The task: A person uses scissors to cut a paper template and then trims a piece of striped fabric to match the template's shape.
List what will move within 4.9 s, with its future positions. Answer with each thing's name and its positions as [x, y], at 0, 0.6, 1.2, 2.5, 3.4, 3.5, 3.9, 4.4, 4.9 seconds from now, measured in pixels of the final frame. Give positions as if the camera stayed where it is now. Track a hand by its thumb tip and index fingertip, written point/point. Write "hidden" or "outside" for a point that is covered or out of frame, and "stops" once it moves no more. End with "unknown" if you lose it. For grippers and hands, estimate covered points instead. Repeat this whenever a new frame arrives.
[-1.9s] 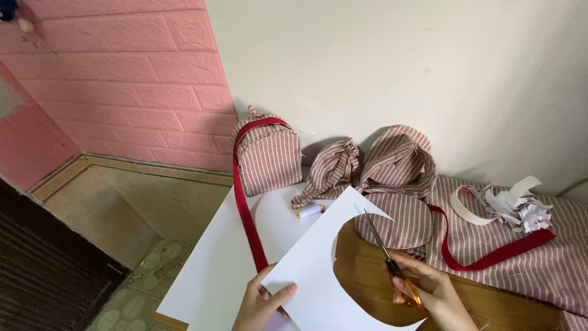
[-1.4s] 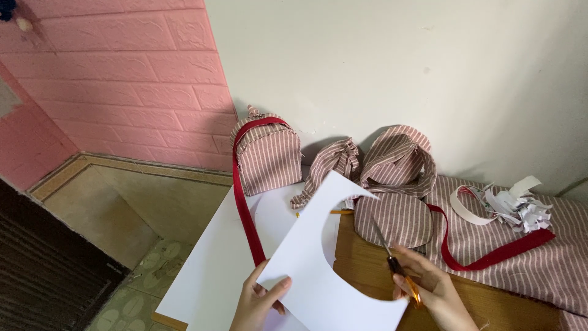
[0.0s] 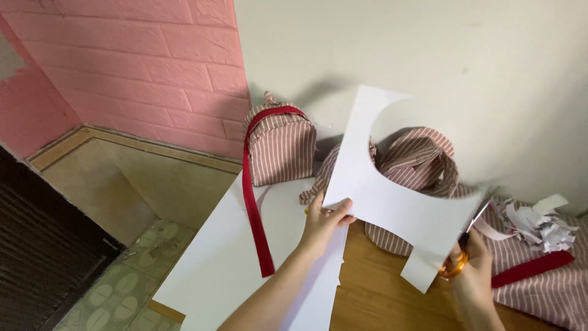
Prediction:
white paper sheet with cutouts: [390, 204] [385, 199] [364, 205] [355, 196] [352, 196] [353, 196] [363, 201] stops
orange-handled scissors: [464, 239] [450, 236] [435, 239] [441, 238] [434, 242] [433, 241] [442, 239] stops
left hand: [346, 202]/[323, 189] [339, 202]/[332, 193] [368, 223]/[374, 237] [358, 216]/[362, 225] [358, 213]/[361, 225] [358, 214]/[364, 224] [363, 218]/[362, 235] stops
right hand: [445, 235]/[446, 219] [425, 241]/[436, 230] [408, 246]/[418, 242] [426, 237]/[420, 235] [415, 241]/[421, 245] [415, 241]/[420, 244] [426, 238]/[430, 242] [426, 238]/[426, 240] [425, 238]/[425, 241]

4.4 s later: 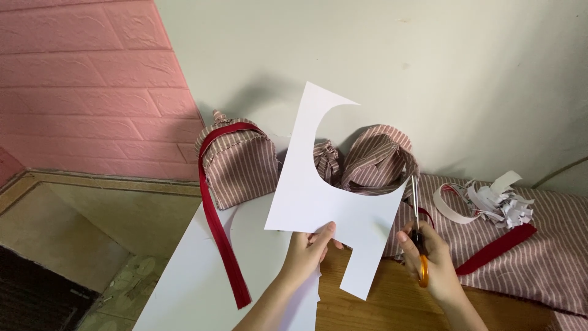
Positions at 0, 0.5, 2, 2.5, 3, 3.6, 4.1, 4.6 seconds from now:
white paper sheet with cutouts: [333, 208] [332, 207] [319, 200] [313, 197] [303, 194] stops
orange-handled scissors: [417, 235] [417, 235] [400, 249] [405, 244] [401, 244] [387, 266] [385, 269] [384, 270]
left hand: [333, 225]/[334, 239] [333, 225]/[336, 242] [329, 220]/[336, 241] [322, 217]/[334, 236] [315, 214]/[333, 222] [316, 213]/[335, 223] stops
right hand: [400, 236]/[402, 238] [399, 236]/[400, 238] [377, 252]/[383, 246] [380, 252]/[379, 233] [416, 243]/[371, 264] [389, 274]/[359, 262] [382, 281]/[356, 263] [382, 285]/[356, 263]

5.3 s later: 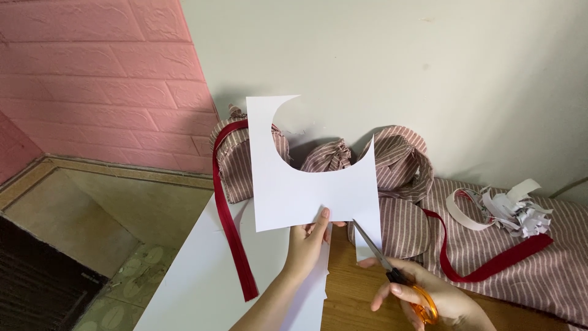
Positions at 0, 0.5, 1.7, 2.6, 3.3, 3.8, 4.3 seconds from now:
white paper sheet with cutouts: [316, 191] [310, 189] [340, 202] [328, 195] [332, 197] [353, 210] [394, 211]
orange-handled scissors: [393, 273] [392, 276] [442, 241] [427, 236] [424, 261] stops
left hand: [327, 210]/[338, 230] [323, 207]/[334, 224] [339, 220]/[344, 242] [335, 217]/[340, 241] [338, 217]/[349, 244] [353, 229]/[359, 241] [339, 217]/[336, 231]
right hand: [391, 287]/[363, 264] [393, 293]/[363, 269] [424, 251]/[418, 224] [426, 263]/[431, 219] [415, 220]/[407, 218] [403, 241]/[394, 237] [452, 230]/[446, 223]

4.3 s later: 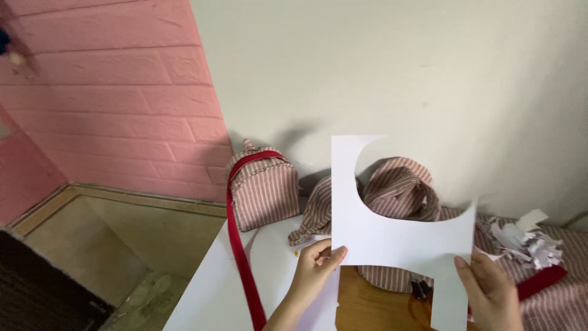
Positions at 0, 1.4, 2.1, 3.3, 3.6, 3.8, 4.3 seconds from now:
white paper sheet with cutouts: [400, 242] [360, 253] [341, 256] [364, 266] [371, 256] [365, 258] [361, 255]
left hand: [346, 248]/[343, 262] [370, 280]/[374, 283] [371, 276]/[358, 295] [380, 285]/[377, 292] [382, 286]/[375, 296] [377, 283]/[377, 300] [374, 280]/[380, 289]
right hand: [459, 262]/[453, 255] [388, 281]/[394, 259] [379, 283]/[378, 275] [393, 287]/[395, 273] [390, 279]/[392, 270] stops

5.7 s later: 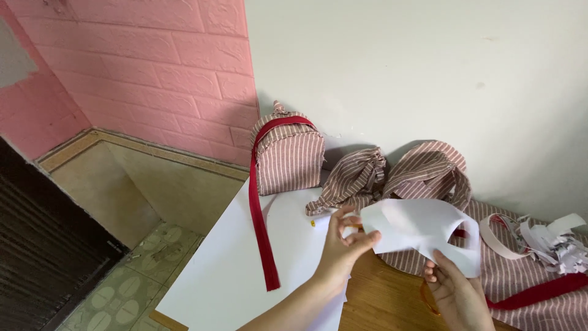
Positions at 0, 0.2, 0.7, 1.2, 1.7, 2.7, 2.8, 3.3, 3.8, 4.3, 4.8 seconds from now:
white paper sheet with cutouts: [418, 223] [417, 224] [430, 228] [427, 232] [432, 238] [430, 228] [435, 226] [444, 229] [466, 230] [444, 234] [400, 241]
left hand: [374, 236]/[356, 210] [390, 251]/[383, 238] [390, 264]/[392, 267] [399, 273]/[396, 271] [399, 282]/[406, 274] [341, 204]/[354, 212] [332, 203]/[352, 209] [359, 223]/[362, 209] [333, 208]/[377, 220] [395, 281]/[389, 218] [382, 257]/[369, 215]
right hand: [436, 253]/[436, 247] [424, 255]/[422, 246] [410, 260]/[408, 253] [408, 264]/[408, 247] [414, 267]/[427, 235] [463, 259]/[457, 255] [470, 262]/[465, 263] [472, 263]/[471, 261] [472, 261]/[472, 256] [450, 260]/[444, 261] [419, 276]/[425, 246]

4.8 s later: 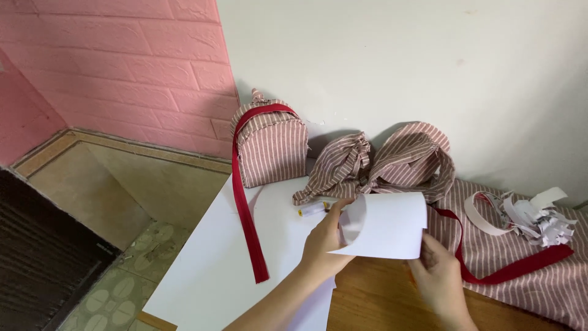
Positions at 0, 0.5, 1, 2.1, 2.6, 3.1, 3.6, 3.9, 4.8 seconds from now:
white paper sheet with cutouts: [386, 225] [379, 224] [402, 226] [387, 226] [374, 236] [371, 236] [370, 230] [371, 230] [369, 241]
left hand: [368, 242]/[354, 202] [367, 225]/[348, 198] [347, 221]/[347, 194] [361, 222]/[365, 220] [356, 218]/[356, 210] [357, 216]/[357, 214] [349, 210]/[350, 211] [349, 210]/[350, 210] [349, 215]/[339, 202]
right hand: [406, 258]/[412, 229] [407, 248]/[404, 240] [435, 238]/[426, 247] [416, 247]/[423, 229] [396, 255]/[388, 256] [396, 252]/[392, 246] [409, 241]/[399, 269] [440, 233]/[464, 206] [391, 263]/[384, 260]

